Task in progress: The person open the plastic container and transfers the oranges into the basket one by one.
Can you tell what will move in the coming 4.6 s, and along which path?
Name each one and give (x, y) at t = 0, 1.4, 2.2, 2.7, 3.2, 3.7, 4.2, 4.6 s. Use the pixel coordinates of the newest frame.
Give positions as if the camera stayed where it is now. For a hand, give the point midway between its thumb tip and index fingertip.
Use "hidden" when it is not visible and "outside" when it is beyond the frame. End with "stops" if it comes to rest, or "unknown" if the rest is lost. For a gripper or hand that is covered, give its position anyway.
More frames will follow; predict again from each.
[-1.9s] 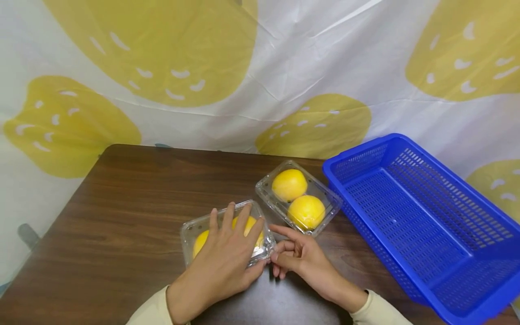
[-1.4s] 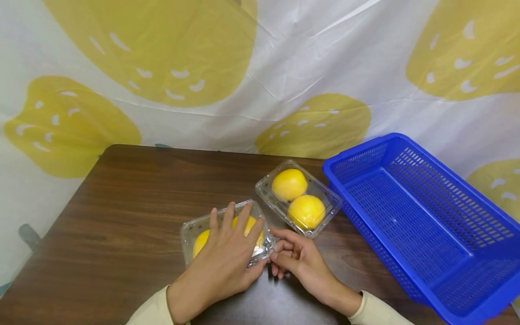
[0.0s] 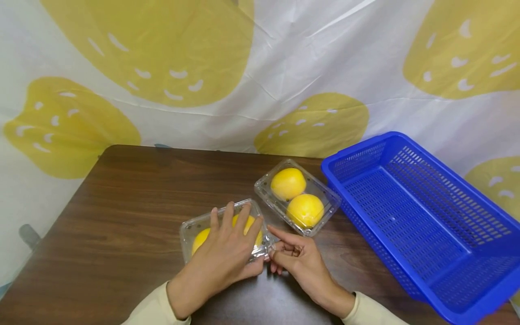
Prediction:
left hand: (263, 235) (264, 233) (248, 241) (239, 242) (233, 241) (223, 245) (220, 244) (218, 245)

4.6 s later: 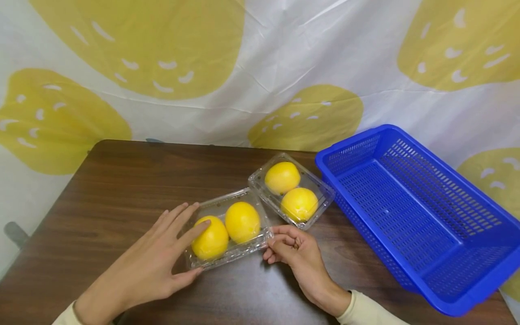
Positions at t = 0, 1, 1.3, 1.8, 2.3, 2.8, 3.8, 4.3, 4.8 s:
right hand: (270, 233) (258, 246) (246, 251) (229, 260) (215, 264) (211, 263) stops

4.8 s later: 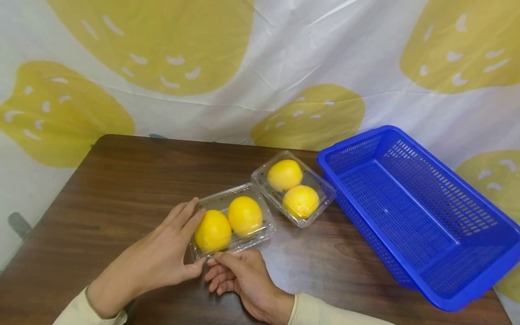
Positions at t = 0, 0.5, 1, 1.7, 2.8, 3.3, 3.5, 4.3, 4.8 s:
clear plastic clamshell container: (228, 223) (228, 223) (229, 223) (228, 221) (224, 208) (221, 204) (221, 204) (223, 208) (224, 208)
left hand: (211, 229) (210, 230) (210, 230) (207, 220) (182, 184) (184, 185) (186, 187) (190, 199) (190, 206)

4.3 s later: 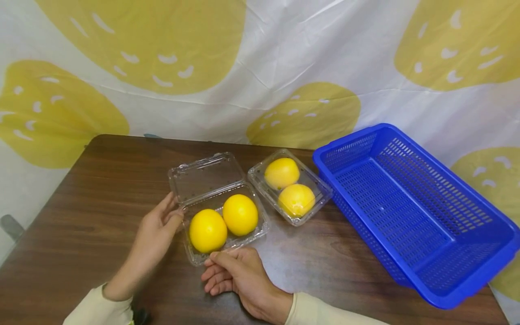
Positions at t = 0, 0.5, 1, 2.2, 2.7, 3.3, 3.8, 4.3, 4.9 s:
left hand: (185, 199) (185, 206) (192, 211) (195, 227) (195, 230) stops
right hand: (211, 256) (211, 255) (211, 255) (210, 254) (210, 254) (207, 274) (209, 265) (213, 258) (218, 248)

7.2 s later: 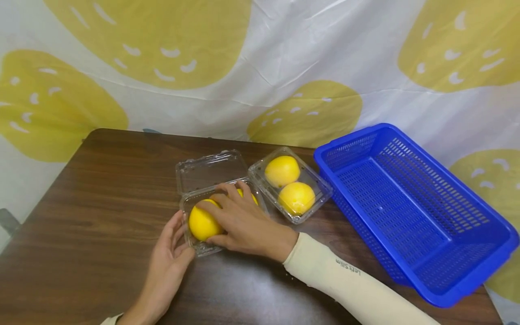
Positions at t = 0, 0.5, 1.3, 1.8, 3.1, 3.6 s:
orange: (207, 221) (206, 220) (202, 218) (210, 213) (238, 203) (254, 192)
right hand: (209, 221) (208, 219) (206, 220) (213, 215) (240, 202) (255, 194)

